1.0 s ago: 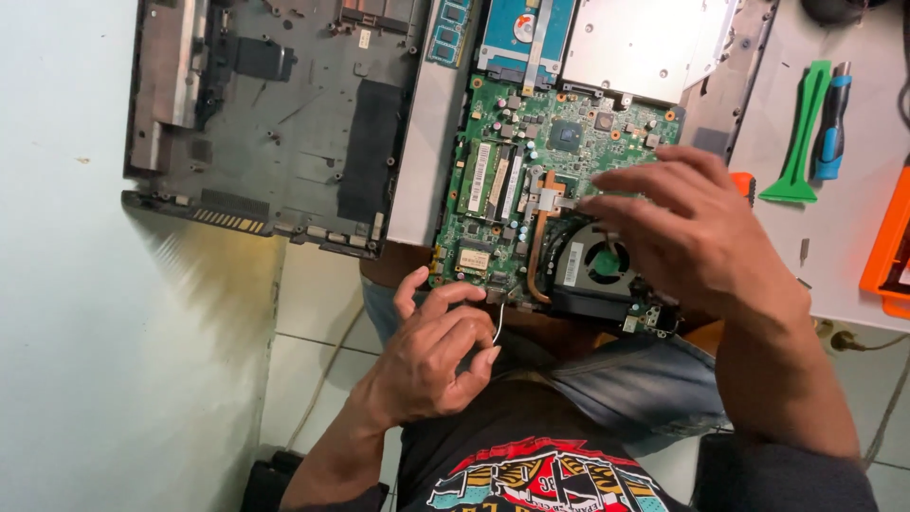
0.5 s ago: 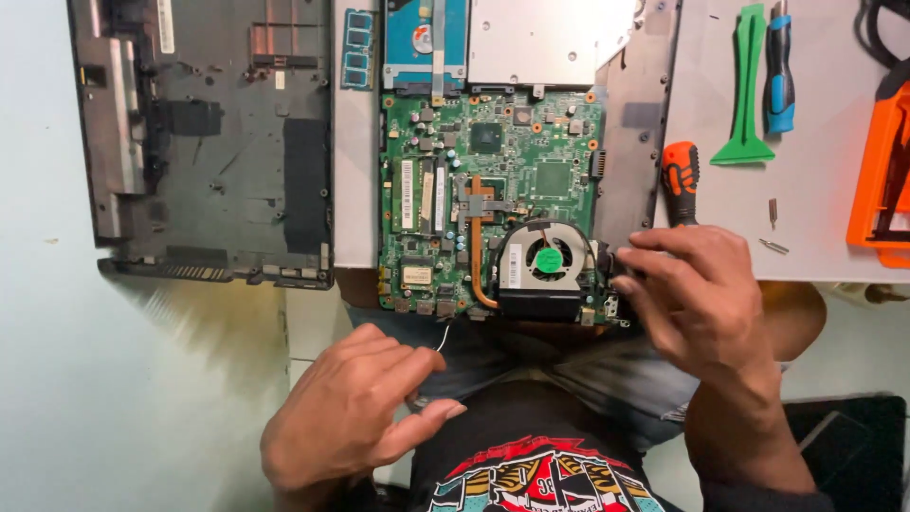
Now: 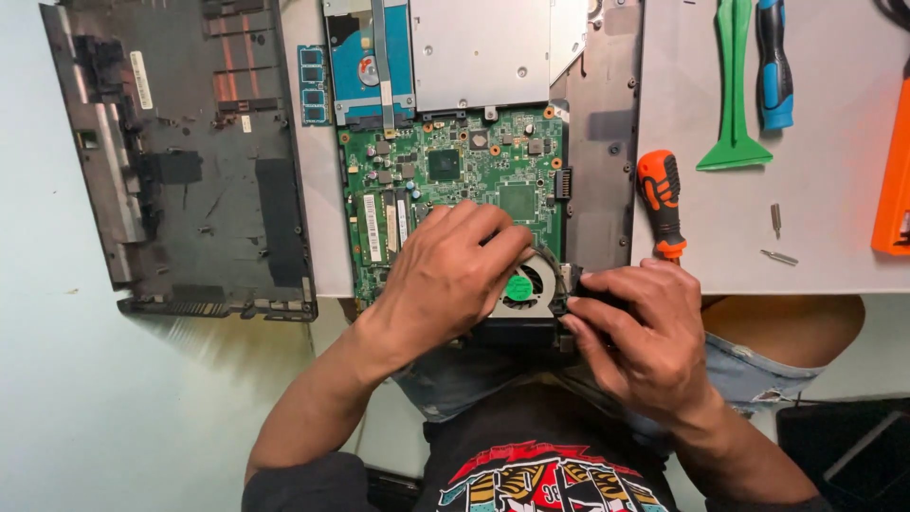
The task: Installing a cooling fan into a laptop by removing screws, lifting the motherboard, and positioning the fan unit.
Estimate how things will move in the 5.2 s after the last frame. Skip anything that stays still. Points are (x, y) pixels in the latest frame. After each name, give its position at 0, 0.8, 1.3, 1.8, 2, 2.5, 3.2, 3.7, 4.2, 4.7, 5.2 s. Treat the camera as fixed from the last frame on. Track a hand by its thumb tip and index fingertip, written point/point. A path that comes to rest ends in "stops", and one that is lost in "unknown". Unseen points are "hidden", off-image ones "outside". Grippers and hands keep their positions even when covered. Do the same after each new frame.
orange and black screwdriver: (663, 210) (663, 210) (663, 210) (663, 210) (663, 210) (663, 210) (670, 200) (733, 222) (605, 278) (443, 309) (440, 299)
left hand: (519, 251)/(519, 243) (512, 247)/(514, 236) (515, 254)/(518, 244) (525, 245)/(516, 241) (526, 238)/(519, 235) (513, 266)/(514, 227) (530, 345)/(506, 254) (519, 376)/(491, 324) (516, 361)/(506, 326) (504, 367)/(499, 331) (496, 365)/(498, 332)
right hand: (570, 320)/(574, 306) (580, 329)/(579, 314) (582, 333)/(581, 318) (573, 332)/(577, 323) (572, 331)/(579, 323) (673, 243)/(703, 214) (666, 211)/(695, 165) (728, 245)/(777, 189) (609, 270)/(693, 228) (474, 282)/(477, 299) (473, 275)/(468, 288)

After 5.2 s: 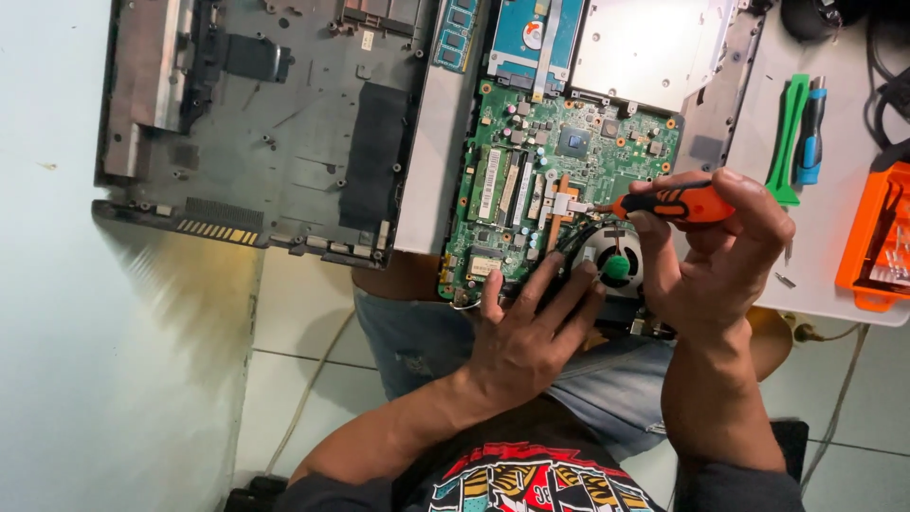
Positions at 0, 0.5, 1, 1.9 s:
orange and black screwdriver: (668, 202) (696, 186) (698, 181) (688, 208)
left hand: (584, 319)/(598, 285) (611, 290)/(586, 223) (623, 282)/(586, 213) (619, 279)/(593, 205)
right hand: (636, 211)/(721, 186) (657, 195)/(757, 152) (655, 189)/(757, 142) (641, 217)/(733, 191)

